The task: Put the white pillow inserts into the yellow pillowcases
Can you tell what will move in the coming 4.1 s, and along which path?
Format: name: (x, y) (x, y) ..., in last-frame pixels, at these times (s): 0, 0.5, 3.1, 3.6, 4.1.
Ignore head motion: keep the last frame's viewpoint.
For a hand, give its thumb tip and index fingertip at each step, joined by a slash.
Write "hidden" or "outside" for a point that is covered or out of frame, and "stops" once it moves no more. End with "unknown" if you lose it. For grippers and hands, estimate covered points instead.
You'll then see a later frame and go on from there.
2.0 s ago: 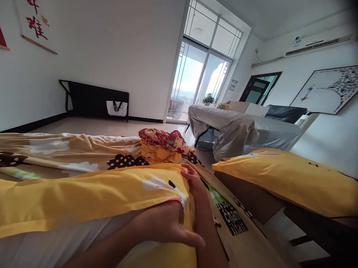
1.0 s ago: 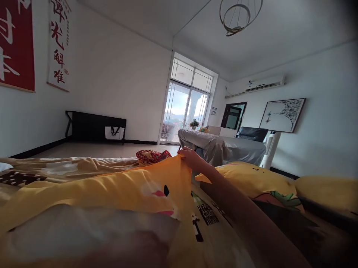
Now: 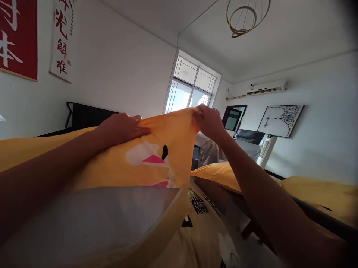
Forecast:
yellow rabbit-print pillowcase: (109, 170) (120, 186) (87, 153) (98, 170) (111, 183)
white pillow insert: (95, 222) (103, 236) (52, 202) (72, 215) (75, 228)
left hand: (148, 131)/(135, 131) (178, 119)/(170, 126) (72, 130)/(56, 134) (120, 120)/(119, 118) (163, 125)/(154, 129)
right hand: (193, 117)/(192, 120) (184, 111)/(182, 112) (162, 133)/(161, 137) (160, 134)/(164, 143) (159, 169)/(157, 169)

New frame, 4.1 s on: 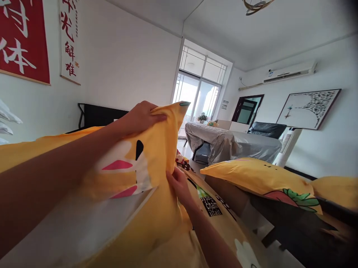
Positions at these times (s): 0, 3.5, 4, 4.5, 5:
yellow rabbit-print pillowcase: (112, 186) (55, 208) (74, 198) (79, 192) (97, 198)
white pillow insert: (84, 227) (68, 170) (68, 170) (77, 167) (65, 169)
right hand: (166, 170)/(164, 169) (149, 182)/(151, 184) (147, 185)/(147, 187) (150, 191)/(149, 188) (137, 178)/(139, 170)

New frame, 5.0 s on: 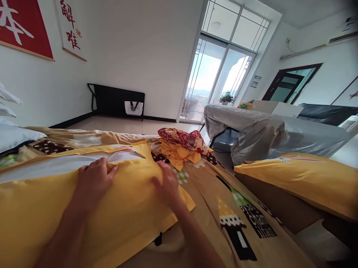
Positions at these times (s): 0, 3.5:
yellow rabbit-print pillowcase: (106, 208) (107, 176)
right hand: (156, 178)/(158, 166) (189, 212)/(184, 209)

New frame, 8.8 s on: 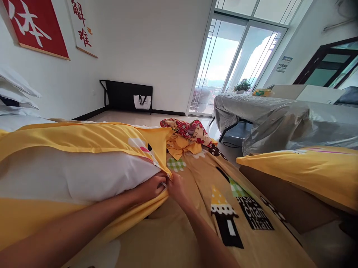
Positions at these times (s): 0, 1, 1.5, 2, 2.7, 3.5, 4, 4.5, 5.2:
yellow rabbit-print pillowcase: (84, 143) (84, 142) (82, 143) (85, 143) (89, 137) (107, 192) (107, 195) (106, 204) (89, 192)
white pillow insert: (78, 177) (78, 177) (77, 179) (77, 180) (79, 170) (75, 149) (76, 151) (79, 153) (85, 151)
left hand: (165, 186)/(169, 190) (167, 183)/(171, 185) (166, 183)/(170, 186) (166, 184)/(169, 186) (168, 184)/(170, 188) (156, 154)/(154, 154) (156, 156)/(153, 154) (152, 165)/(152, 160) (176, 203)/(175, 204)

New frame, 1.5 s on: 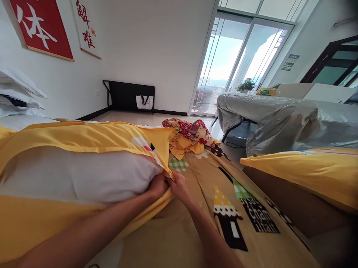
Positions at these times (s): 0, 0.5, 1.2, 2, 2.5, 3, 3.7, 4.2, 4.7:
yellow rabbit-print pillowcase: (87, 143) (90, 143) (93, 136) (111, 191) (111, 194) (110, 203) (93, 190) (88, 193) (84, 194)
white pillow insert: (81, 177) (81, 178) (84, 169) (80, 149) (81, 150) (83, 152) (89, 151) (88, 152) (87, 153)
left hand: (169, 183)/(172, 186) (168, 184)/(172, 186) (171, 184)/(173, 188) (159, 154)/(157, 153) (159, 156)/(155, 154) (154, 165)/(155, 159) (179, 203)/(177, 205) (181, 210)/(181, 204) (184, 220)/(182, 217)
right hand: (168, 177)/(166, 179) (169, 181)/(171, 186) unknown

